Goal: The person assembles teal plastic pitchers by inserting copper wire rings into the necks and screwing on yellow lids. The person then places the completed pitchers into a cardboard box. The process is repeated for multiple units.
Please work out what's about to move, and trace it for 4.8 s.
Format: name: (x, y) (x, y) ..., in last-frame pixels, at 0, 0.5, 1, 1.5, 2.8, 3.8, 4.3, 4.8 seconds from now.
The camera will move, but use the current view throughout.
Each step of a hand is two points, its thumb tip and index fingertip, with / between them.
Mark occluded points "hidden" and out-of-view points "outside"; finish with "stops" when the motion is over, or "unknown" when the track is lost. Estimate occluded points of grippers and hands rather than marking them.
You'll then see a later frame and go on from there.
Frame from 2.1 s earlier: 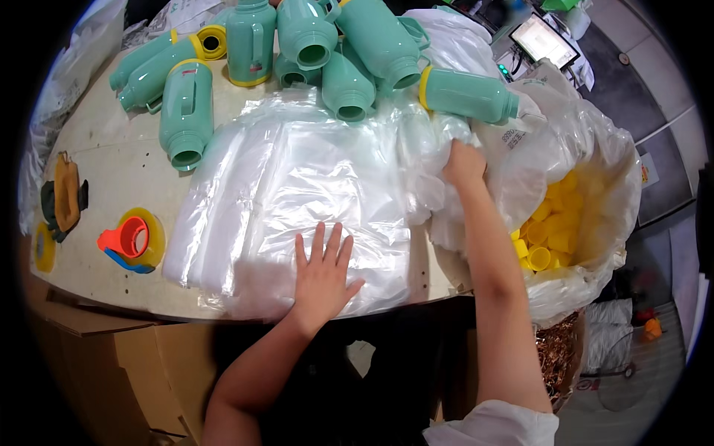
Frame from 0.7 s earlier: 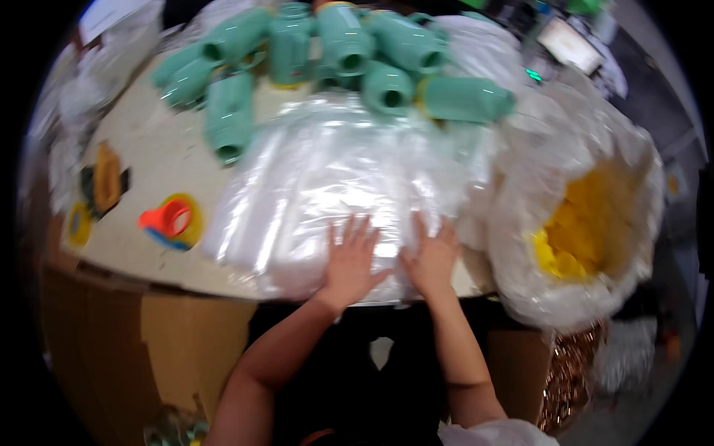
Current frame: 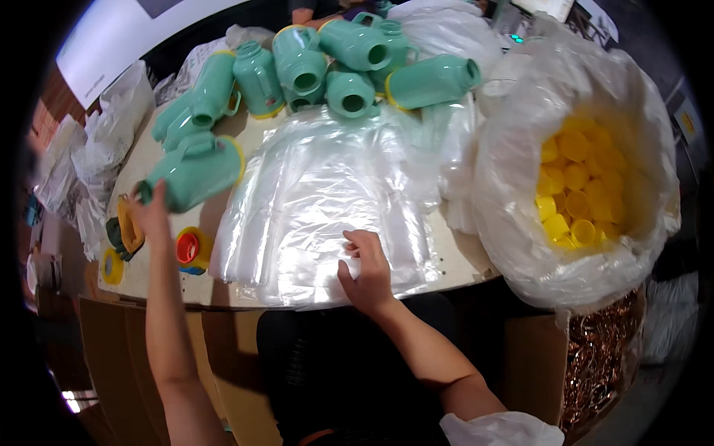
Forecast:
teal plastic pitcher: (195, 173) (369, 402) (365, 410) (363, 408) (345, 421) (341, 427) (345, 430) (390, 391)
copper ring: hidden hidden hidden hidden (355, 397) (344, 411) (339, 422) (404, 375)
left hand: (158, 180)/(138, 184) (333, 358)/(342, 320) (334, 360)/(345, 329) (332, 355)/(342, 328) (340, 391)/(333, 356) (309, 407)/(317, 372) (340, 384)/(342, 378) (297, 380)/(314, 375)
right hand: (343, 264)/(346, 235) (547, 354)/(546, 355) (585, 330)/(583, 330) (581, 320)/(584, 321) (378, 394)/(364, 358) (370, 399)/(364, 370) (342, 381)/(334, 363) (427, 419)/(464, 355)

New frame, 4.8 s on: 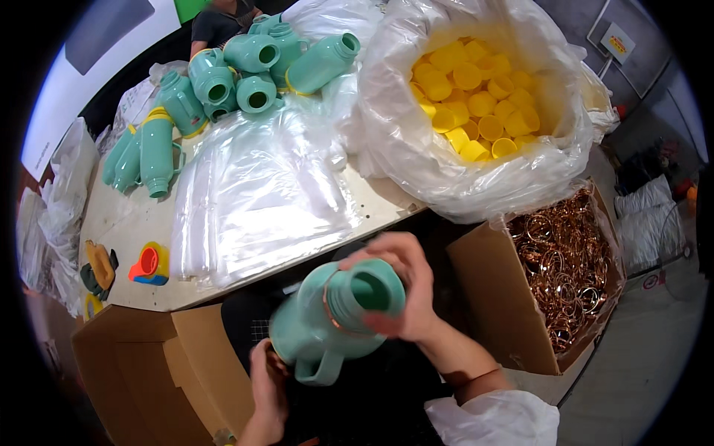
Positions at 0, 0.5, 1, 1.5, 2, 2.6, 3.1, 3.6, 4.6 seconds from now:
teal plastic pitcher: (329, 318) (295, 324) (259, 277) (323, 320) (326, 313) (319, 322) (319, 322) (283, 328) hidden
copper ring: (344, 304) (343, 377) (309, 298) hidden hidden hidden hidden hidden hidden
yellow plastic lid: hidden (442, 107) (429, 201) hidden hidden hidden hidden hidden hidden
clear plastic bag: hidden hidden hidden (323, 166) (308, 175) (304, 191) (319, 228) (295, 327) hidden
left hand: (260, 345)/(277, 340) (279, 353)/(273, 334) (254, 317)/(249, 305) (304, 367)/(285, 331) (296, 345)/(289, 324) (296, 239)/(289, 225) (281, 277)/(275, 265) (291, 379)/(267, 368) (164, 290)/(141, 273)
right hand: (356, 324)/(370, 249) (432, 105)/(445, 100) (438, 210)/(449, 188) (335, 167)/(345, 171) (308, 209)/(310, 214) (310, 258)/(331, 256) (369, 217)/(372, 223) (332, 378)/(322, 340) (264, 286)/(260, 276)

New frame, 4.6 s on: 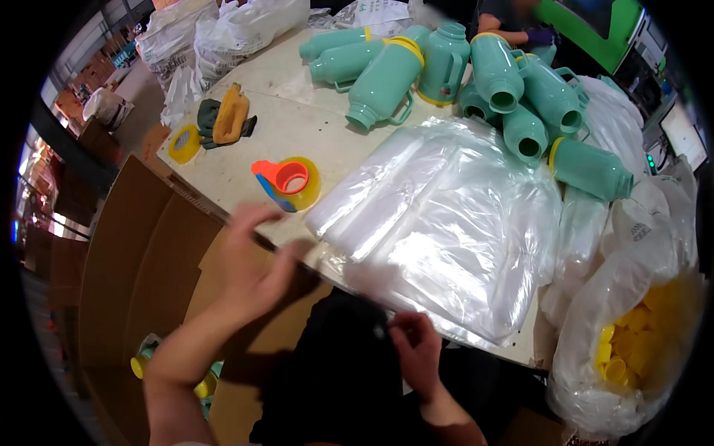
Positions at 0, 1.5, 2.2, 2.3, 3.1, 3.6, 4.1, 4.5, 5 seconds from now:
teal plastic pitcher: (385, 84) (378, 414) (386, 439) (382, 437) (382, 435) (384, 434) (385, 433) (384, 439) (434, 414)
copper ring: hidden hidden (434, 387) (455, 391) (403, 404) (406, 409) (398, 420) (384, 432) (423, 433)
left hand: (286, 251)/(274, 213) (413, 368)/(413, 340) (411, 394)/(438, 359) (400, 389)/(425, 357) (389, 406)/(400, 370) (397, 414)/(398, 374) (375, 406)/(399, 383) (408, 392)/(408, 391) (360, 399)/(380, 397)
right hand: (392, 330)/(396, 319) (562, 440)/(564, 440) (451, 390)/(454, 374) (451, 387)/(462, 368) (426, 411)/(435, 381) (428, 419)/(440, 381) (427, 412)/(428, 388) (420, 400)/(419, 388) outside

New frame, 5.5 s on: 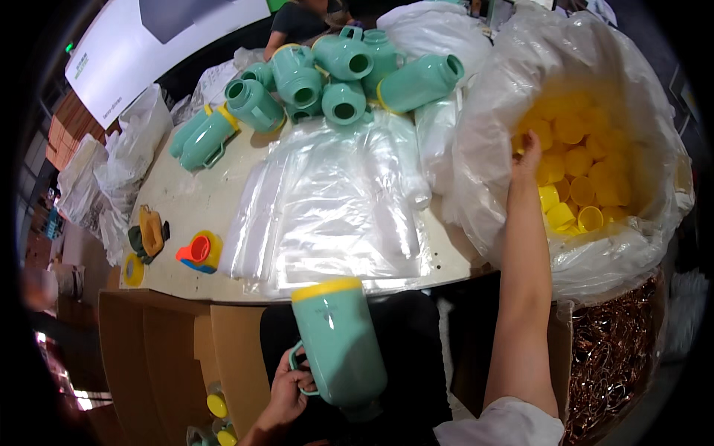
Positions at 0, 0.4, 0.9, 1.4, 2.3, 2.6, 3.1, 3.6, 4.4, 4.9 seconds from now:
teal plastic pitcher: (339, 346) (305, 306) (363, 371) (367, 373) (377, 387) (370, 386) (374, 382) (374, 382) (370, 355) (172, 383)
copper ring: (361, 401) (349, 365) hidden hidden hidden hidden hidden hidden hidden (191, 413)
yellow plastic lid: (521, 143) (361, 383) hidden hidden hidden hidden hidden (310, 415) (231, 427) (197, 428)
clear plastic bag: hidden hidden hidden hidden (347, 279) (359, 270) (370, 265) (354, 261) (370, 340) (180, 357)
left hand: (305, 377)/(300, 346) (288, 359)/(277, 328) (308, 290)/(315, 281) (289, 219)/(290, 194) (330, 330)/(327, 328) (343, 282)/(339, 283) (346, 286)/(356, 295) (384, 302)/(383, 296) (329, 403)/(309, 372) (153, 399)/(157, 391)
right hand: (534, 132)/(524, 133) (374, 399)/(378, 346) (383, 354)/(369, 317) (383, 352)/(370, 315) (387, 353)/(389, 336) (378, 349)/(377, 332) (386, 294)/(389, 299) (403, 294)/(407, 276) (391, 368)/(399, 346) (219, 438)/(202, 401)

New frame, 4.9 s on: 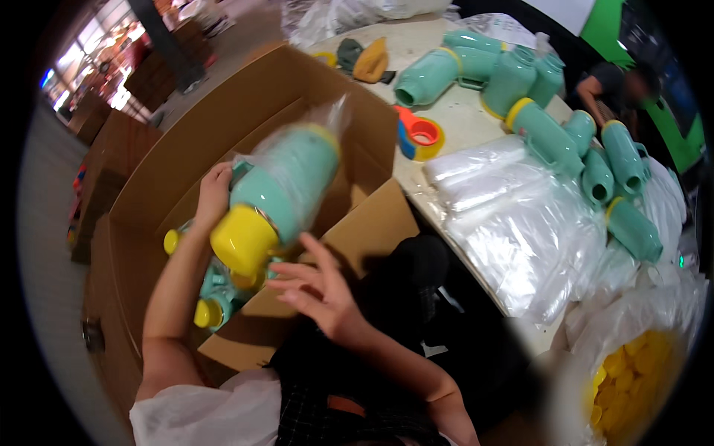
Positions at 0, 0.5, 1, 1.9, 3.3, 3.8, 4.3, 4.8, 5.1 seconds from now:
teal plastic pitcher: (284, 187) (284, 243) hidden hidden (288, 245) stops
teal plastic pitcher: (544, 136) (544, 136) (544, 136) (412, 331) (430, 354) (434, 358) (428, 364) (510, 370) (489, 321)
copper ring: hidden hidden hidden hidden (484, 339) (465, 350) (445, 367) (542, 375) (458, 365)
yellow plastic lid: (244, 239) (271, 249) hidden hidden (281, 245) stops
clear plastic bag: (295, 167) hidden hidden hidden (294, 235) stops
left hand: (237, 174)/(248, 171) (305, 197)/(299, 203) (534, 176)/(538, 160) (485, 291)/(487, 282) (472, 325)/(493, 304) (442, 335)/(466, 310) (443, 329)/(462, 321) (433, 289)/(437, 289) (433, 305)/(445, 306)
right hand: (294, 294)/(311, 242) (453, 292)/(461, 275) (466, 285)/(472, 276) (423, 396)/(466, 374) (477, 359)/(487, 352) (460, 365)/(472, 365) (472, 346)/(479, 331) (506, 383)/(550, 369) (479, 393)/(510, 381)

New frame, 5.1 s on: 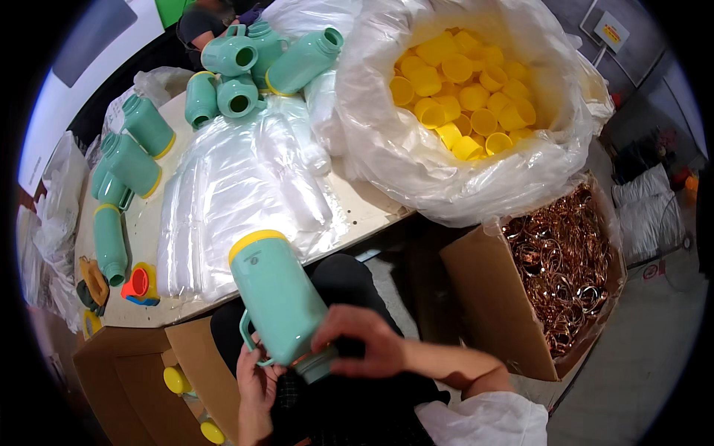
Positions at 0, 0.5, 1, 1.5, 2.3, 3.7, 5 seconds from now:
teal plastic pitcher: (281, 303) (291, 334) (256, 322) (349, 347) outside stops
copper ring: (309, 355) (325, 374) (304, 368) hidden hidden outside outside
yellow plastic lid: hidden (424, 109) (312, 378) (302, 386) (285, 400) (285, 400) outside
clear plastic bag: hidden hidden hidden (272, 231) (323, 252) outside outside
left hand: (257, 350)/(266, 333) (264, 350)/(254, 326) (242, 362)/(229, 341) (277, 248)/(274, 245) (280, 296)/(277, 283) outside outside
right hand: (328, 359)/(319, 329) (438, 99)/(442, 102) (335, 365)/(327, 311) (333, 304)/(317, 282) (392, 230)/(391, 231) (238, 360)/(225, 348) (290, 319)/(287, 316)

